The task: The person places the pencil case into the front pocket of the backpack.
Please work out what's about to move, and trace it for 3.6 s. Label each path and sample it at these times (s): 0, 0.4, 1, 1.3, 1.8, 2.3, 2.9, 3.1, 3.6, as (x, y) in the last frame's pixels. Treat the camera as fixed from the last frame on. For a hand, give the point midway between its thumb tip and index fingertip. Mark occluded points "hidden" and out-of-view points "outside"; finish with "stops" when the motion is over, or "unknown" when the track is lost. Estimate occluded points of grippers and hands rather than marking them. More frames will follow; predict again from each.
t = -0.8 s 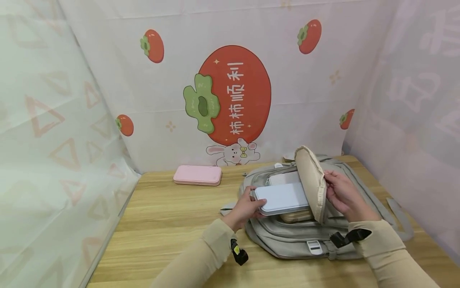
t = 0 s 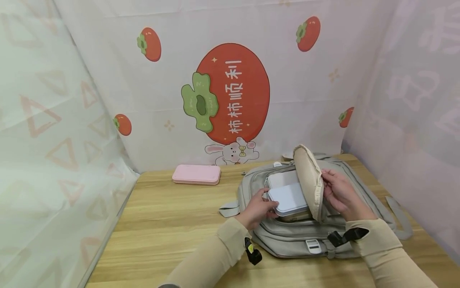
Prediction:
pink pencil case: (196, 174) (196, 174) (196, 174) (196, 174) (197, 173) (196, 175) (192, 189) stops
left hand: (276, 197) (281, 196) (269, 192) (237, 186) (202, 179) (199, 185) (184, 197) (171, 193) (166, 195)

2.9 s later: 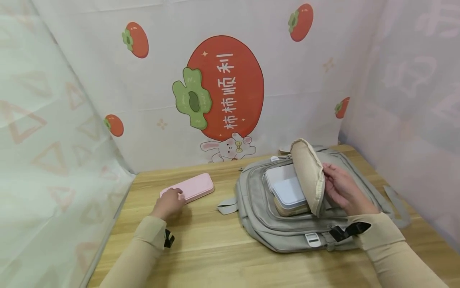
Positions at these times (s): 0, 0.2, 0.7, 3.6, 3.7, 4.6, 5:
pink pencil case: (188, 189) (186, 191) (187, 192) (194, 185) (196, 183) (226, 176) (239, 176)
left hand: (181, 196) (167, 193) (163, 196) (168, 191) (170, 189) (200, 179) (213, 178)

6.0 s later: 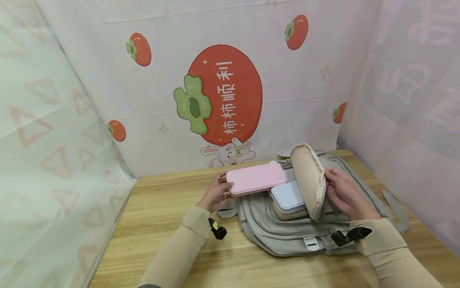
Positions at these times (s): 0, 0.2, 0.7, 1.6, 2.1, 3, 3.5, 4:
pink pencil case: (256, 178) (259, 177) (269, 177) (286, 180) (279, 182) (279, 182) (269, 184) hidden
gray backpack: (313, 205) (313, 205) (313, 205) (319, 212) (314, 215) (309, 211) stops
left hand: (232, 178) (235, 177) (247, 177) (267, 179) (258, 179) (268, 183) (260, 212) (241, 214)
right hand: (325, 170) (324, 170) (320, 170) (322, 168) (320, 168) (307, 166) (280, 176) (268, 205)

